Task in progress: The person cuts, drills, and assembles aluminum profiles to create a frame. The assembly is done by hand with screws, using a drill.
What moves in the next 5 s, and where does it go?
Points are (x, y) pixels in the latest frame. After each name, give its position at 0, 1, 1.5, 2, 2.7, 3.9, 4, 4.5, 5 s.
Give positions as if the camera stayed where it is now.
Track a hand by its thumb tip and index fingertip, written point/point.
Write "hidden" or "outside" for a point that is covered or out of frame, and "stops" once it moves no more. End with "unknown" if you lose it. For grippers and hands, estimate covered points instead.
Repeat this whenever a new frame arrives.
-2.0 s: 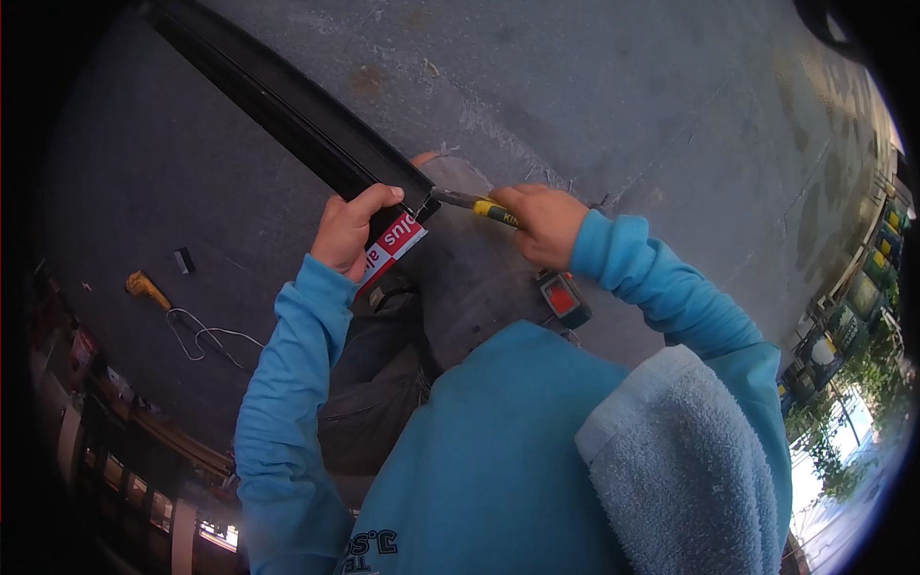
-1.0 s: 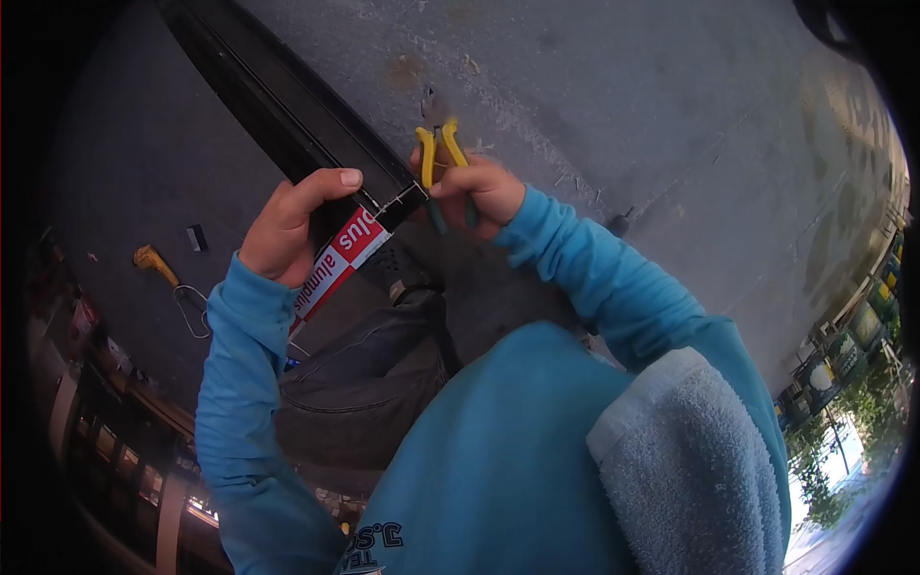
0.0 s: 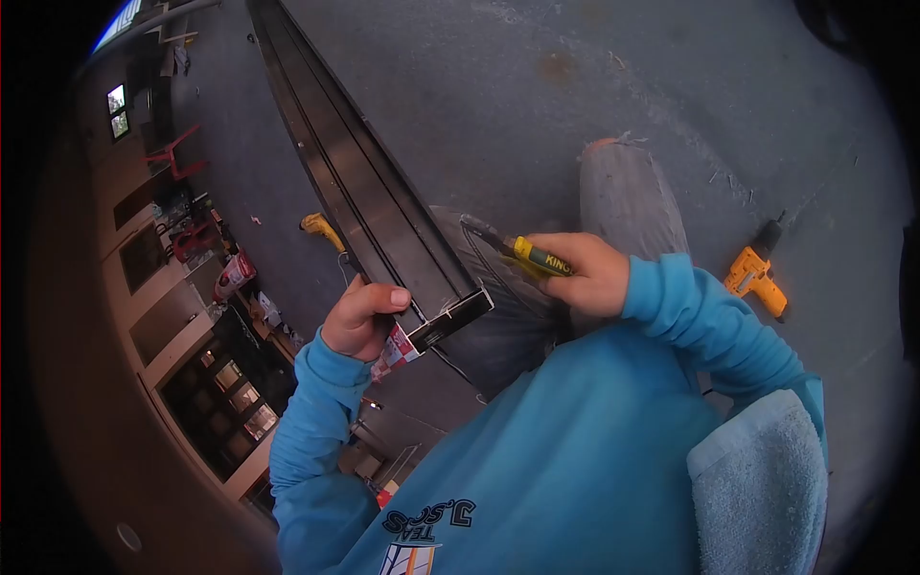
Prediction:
black aluminum profile frame: (367, 187) (366, 181) (364, 179) (367, 174) (373, 175) (365, 199) (365, 199) (387, 203) (397, 201)
yellow and green pliers: (525, 252) (522, 325) (526, 318) (541, 309) (547, 255) (598, 219) (598, 225) (512, 246) (524, 247)
left hand: (396, 295)/(414, 258) (391, 291)/(417, 246) (396, 294)/(425, 257) (395, 306)/(422, 251) (394, 293)/(419, 247) outside outside (470, 332)/(397, 305) (446, 335)/(435, 325)
right hand: (552, 284)/(521, 256) (567, 341)/(504, 374) (566, 337)/(506, 369) (578, 332)/(541, 317) (595, 297)/(553, 239) (610, 259)/(589, 228) (606, 270)/(585, 238) (506, 314)/(485, 248) (525, 318)/(500, 242)

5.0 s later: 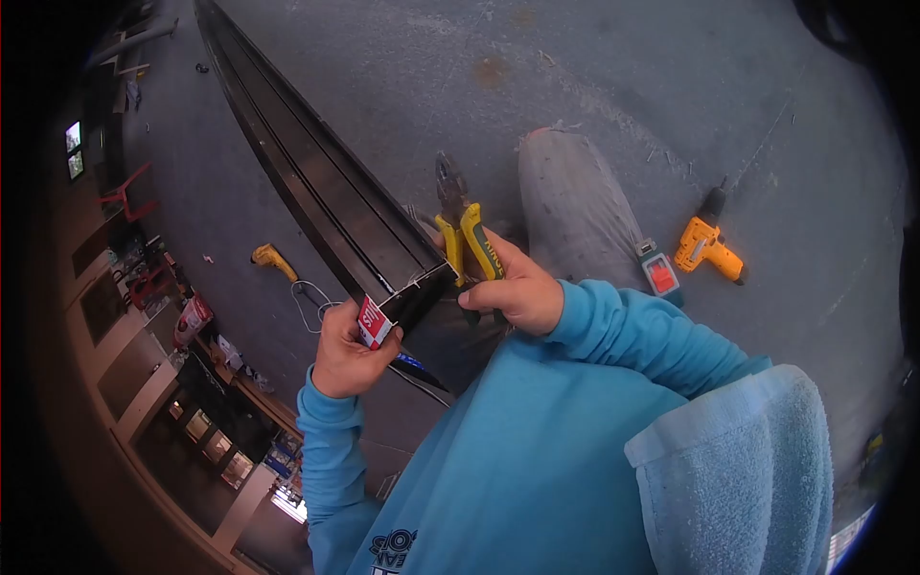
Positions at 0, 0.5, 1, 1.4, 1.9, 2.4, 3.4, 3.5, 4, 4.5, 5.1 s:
black aluminum profile frame: (333, 194) (325, 177) (308, 146) (321, 148) (329, 158) (328, 154) (328, 151) (326, 150) (326, 146) (328, 146) (319, 141)
yellow and green pliers: (463, 230) (402, 170) (380, 145) (470, 128) (503, 307) (502, 292) (490, 295) (491, 290) (500, 286) (492, 294) (486, 291)
left hand: (397, 333)/(385, 324) (361, 317)/(372, 260) (354, 226)/(361, 193) (352, 233)/(357, 200) (353, 230)/(352, 219) (349, 231)/(362, 207) (350, 234)/(350, 203) (348, 237)/(347, 206) (348, 234)/(347, 199) (350, 236)/(351, 200) (344, 242)/(349, 211)
right hand: (472, 300)/(439, 229) (392, 207)/(384, 209) (370, 210)/(378, 193) (493, 177)/(464, 143) (556, 353)/(494, 349) (565, 326)/(500, 341) (542, 311)/(483, 355) (544, 306)/(488, 348) (544, 310)/(498, 331) (538, 319)/(491, 343) (533, 317)/(487, 341)

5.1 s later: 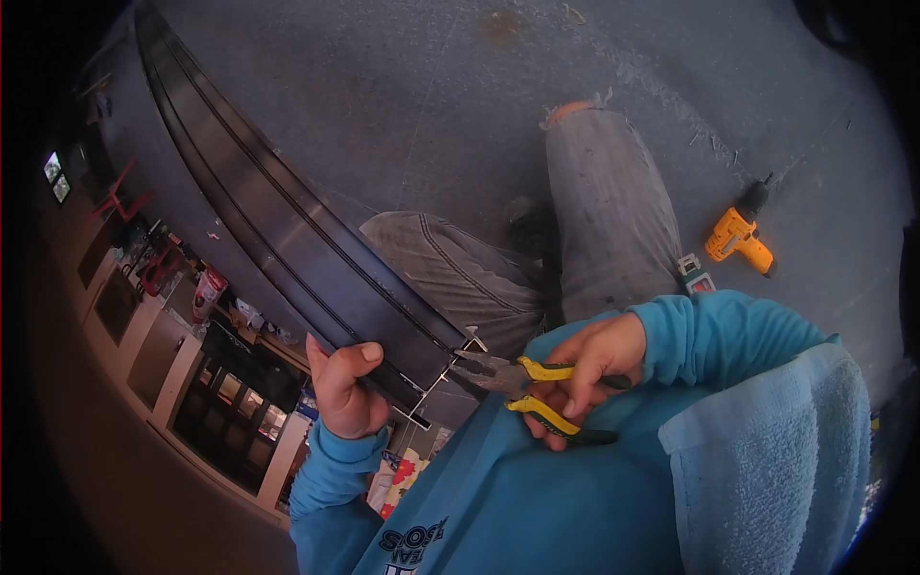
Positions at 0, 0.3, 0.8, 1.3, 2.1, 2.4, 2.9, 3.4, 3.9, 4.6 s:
black aluminum profile frame: (295, 244) (293, 244) (283, 238) (283, 237) (317, 255) (325, 277) (310, 263) (378, 267) (344, 216) (344, 216)
yellow and green pliers: (523, 385) (521, 389) (517, 386) (516, 388) (669, 82) (685, 95) stops
small silver screw: hidden hidden hidden hidden hidden hidden hidden hidden (743, 303) (705, 410)
left hand: (364, 351)/(355, 281) (365, 348)/(362, 279) (361, 343)/(360, 276) (357, 337)/(354, 275) (317, 319)/(345, 281) (300, 331)/(393, 254) (324, 309)/(375, 273) (352, 295)/(433, 250) (641, 457)/(662, 408) (699, 389)/(712, 374)
right hand: (568, 415)/(524, 428) (568, 423)/(527, 432) (570, 424)/(532, 432) (559, 421)/(529, 433) (677, 106)/(686, 76) (636, 193)/(631, 160) (448, 331)/(439, 297) (737, 161)/(736, 152) (726, 293)/(741, 289) (731, 381)/(734, 384)

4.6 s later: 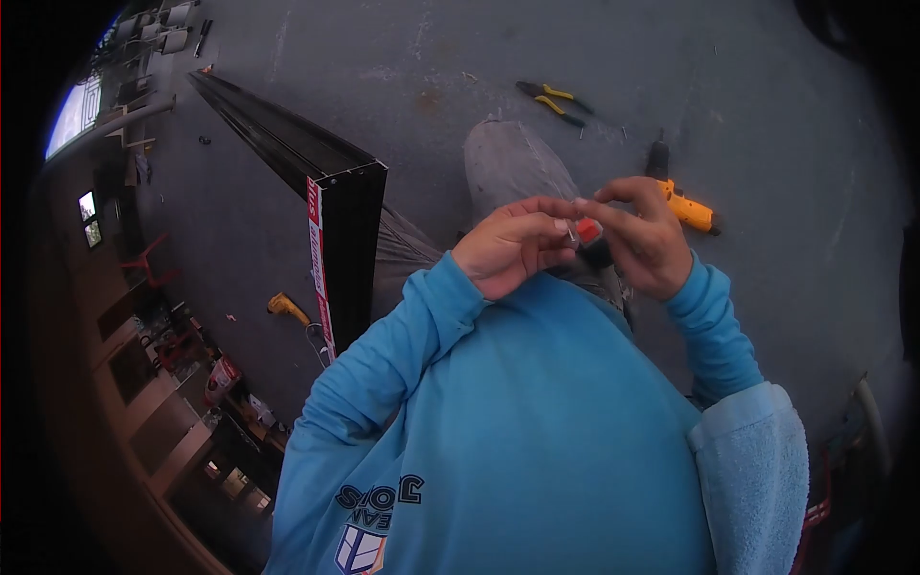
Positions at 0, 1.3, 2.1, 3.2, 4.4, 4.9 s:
orange cordless drill: (673, 198) (585, 281) (496, 279) stops
small silver screw: (571, 233) (402, 207) (361, 173) stops
left hand: (559, 223)/(571, 212) (387, 216)/(414, 214) (364, 187)/(388, 175) (252, 153)/(290, 156) (276, 133)/(319, 120) (276, 132)/(318, 119)
right hand: (619, 230)/(589, 198) (573, 298)/(585, 256) (507, 261)/(507, 236) (491, 262)/(487, 230) stops

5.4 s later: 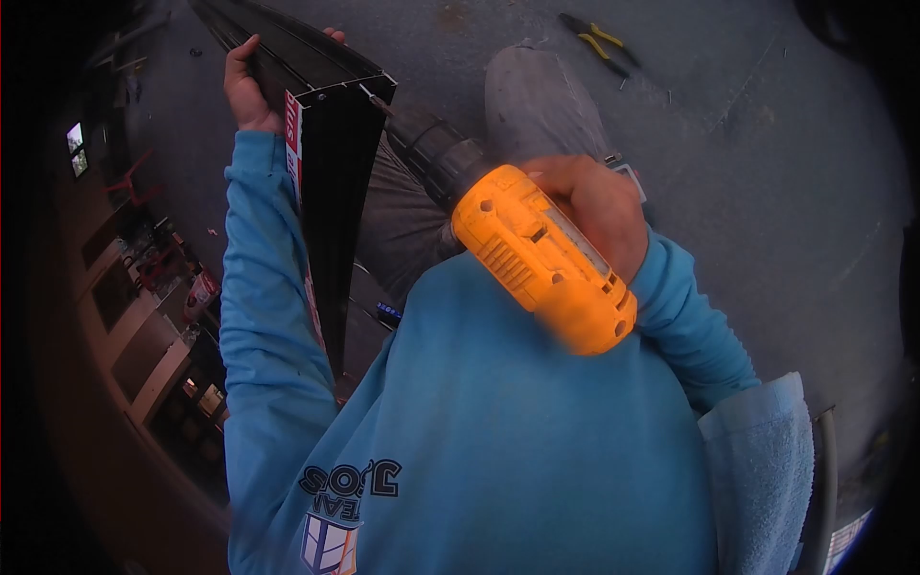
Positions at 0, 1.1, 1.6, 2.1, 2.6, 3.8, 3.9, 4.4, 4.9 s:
black aluminum profile frame: hidden (298, 50) (284, 45) (269, 40) (310, 92) (329, 45) (323, 43) (328, 48) (333, 49)
orange cordless drill: hidden (719, 91) (725, 150) stops

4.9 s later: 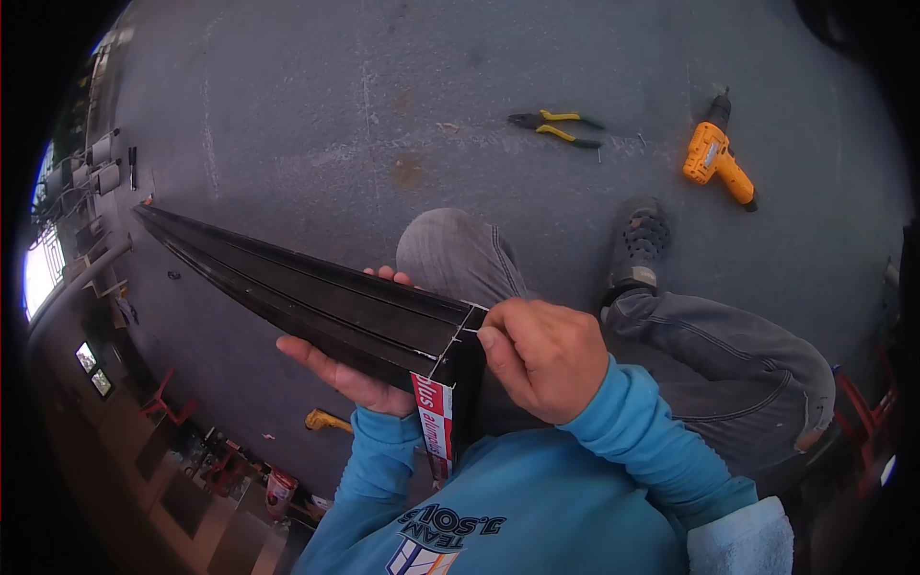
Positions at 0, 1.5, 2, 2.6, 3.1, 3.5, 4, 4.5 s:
black aluminum profile frame: (345, 313) (360, 353) (362, 345) (363, 337) (360, 331) (286, 263) stops
orange cordless drill: (712, 152) (727, 335) (689, 380) (669, 385) (670, 384) (669, 385) (663, 394) (662, 393)
small silver screw: (470, 331) (487, 322) (478, 326) (474, 332) (474, 328) stops
left hand: (291, 333)/(361, 272) (478, 331)/(471, 310) (467, 330)/(474, 319) (466, 332)/(467, 326) (462, 330)/(466, 324) (399, 414)/(455, 295) (417, 406)/(449, 312) (415, 410)/(453, 320)
right hand: (501, 322)/(510, 310) (691, 392)/(681, 308) (650, 435)/(648, 378) (636, 437)/(633, 390) (637, 433)/(634, 383) (636, 427)/(644, 362) (625, 426)/(642, 380) (618, 422)/(638, 380)

